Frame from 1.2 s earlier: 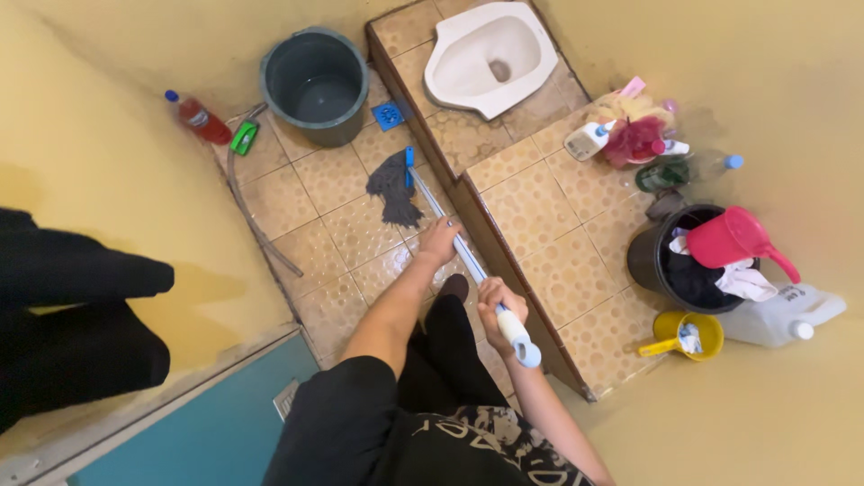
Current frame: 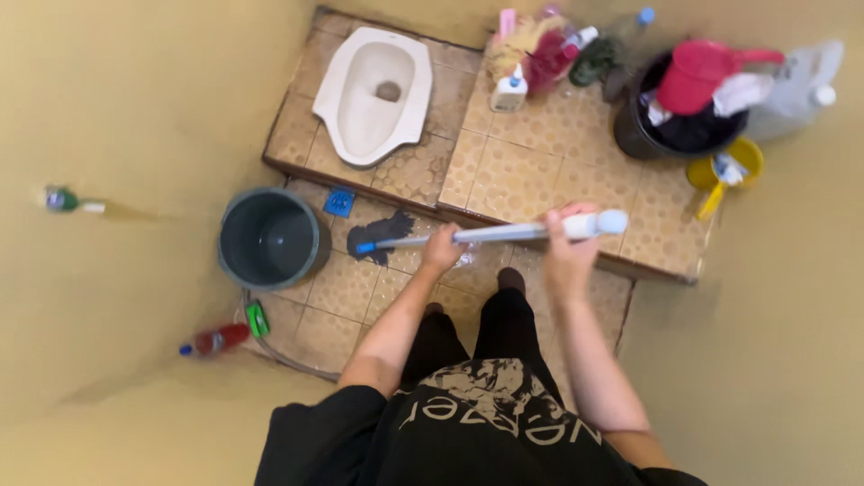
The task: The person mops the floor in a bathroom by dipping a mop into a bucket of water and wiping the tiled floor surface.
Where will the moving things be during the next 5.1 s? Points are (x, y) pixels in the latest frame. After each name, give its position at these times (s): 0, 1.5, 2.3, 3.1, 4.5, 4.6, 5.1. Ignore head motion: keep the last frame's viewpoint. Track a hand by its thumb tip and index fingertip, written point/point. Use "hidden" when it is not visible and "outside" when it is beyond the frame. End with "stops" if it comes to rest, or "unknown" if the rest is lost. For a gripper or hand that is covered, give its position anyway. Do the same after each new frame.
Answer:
mop with blue clamp and grey head: (475, 235) (609, 331) (644, 323) (589, 286) outside outside (101, 106)
left hand: (469, 238)/(460, 231) (579, 325)/(586, 323) (621, 319)/(628, 314) (529, 286)/(533, 269) (106, 260)/(119, 246) (102, 254)/(117, 244) (99, 217)/(116, 211)
right hand: (552, 211)/(566, 212) (746, 422)/(733, 420) (762, 386)/(747, 393) (651, 282)/(652, 293) outside outside (75, 109)/(99, 117)

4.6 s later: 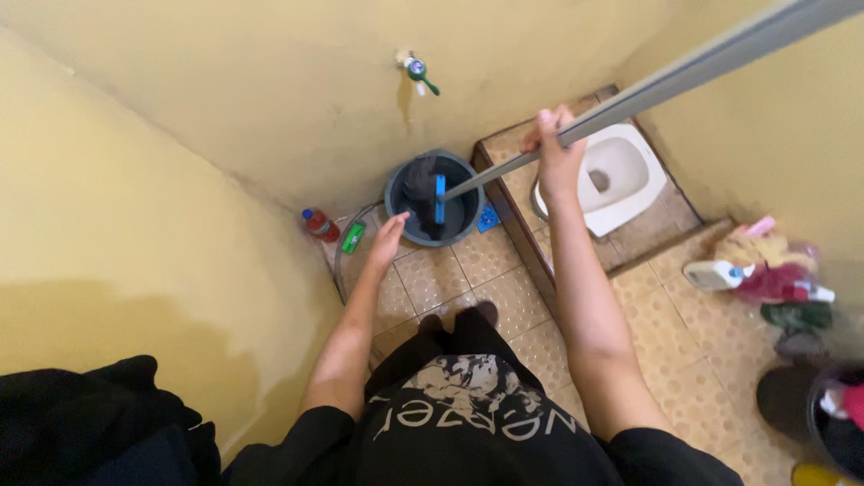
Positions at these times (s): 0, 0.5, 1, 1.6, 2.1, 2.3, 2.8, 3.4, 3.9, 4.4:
mop with blue clamp and grey head: (540, 151) (498, 130) (508, 56) (483, 116) (477, 151) (475, 153) (493, 95) (478, 140) (477, 131) (465, 147)
left hand: (402, 216)/(409, 212) (415, 184)/(420, 184) (414, 171)/(418, 169) (403, 153)/(409, 153) (398, 158)/(406, 158) (398, 157)/(406, 158) (398, 162)/(406, 162) (408, 159)/(415, 158) (396, 157)/(403, 156) (391, 161)/(398, 162)
right hand: (549, 111)/(547, 131) (483, 118)/(488, 134) outside/(521, 29) (477, 95)/(481, 114) (473, 131)/(475, 148) (465, 137)/(466, 155) (529, 49)/(533, 78) (469, 119)/(475, 137) (469, 112)/(471, 129) (442, 132)/(443, 147)

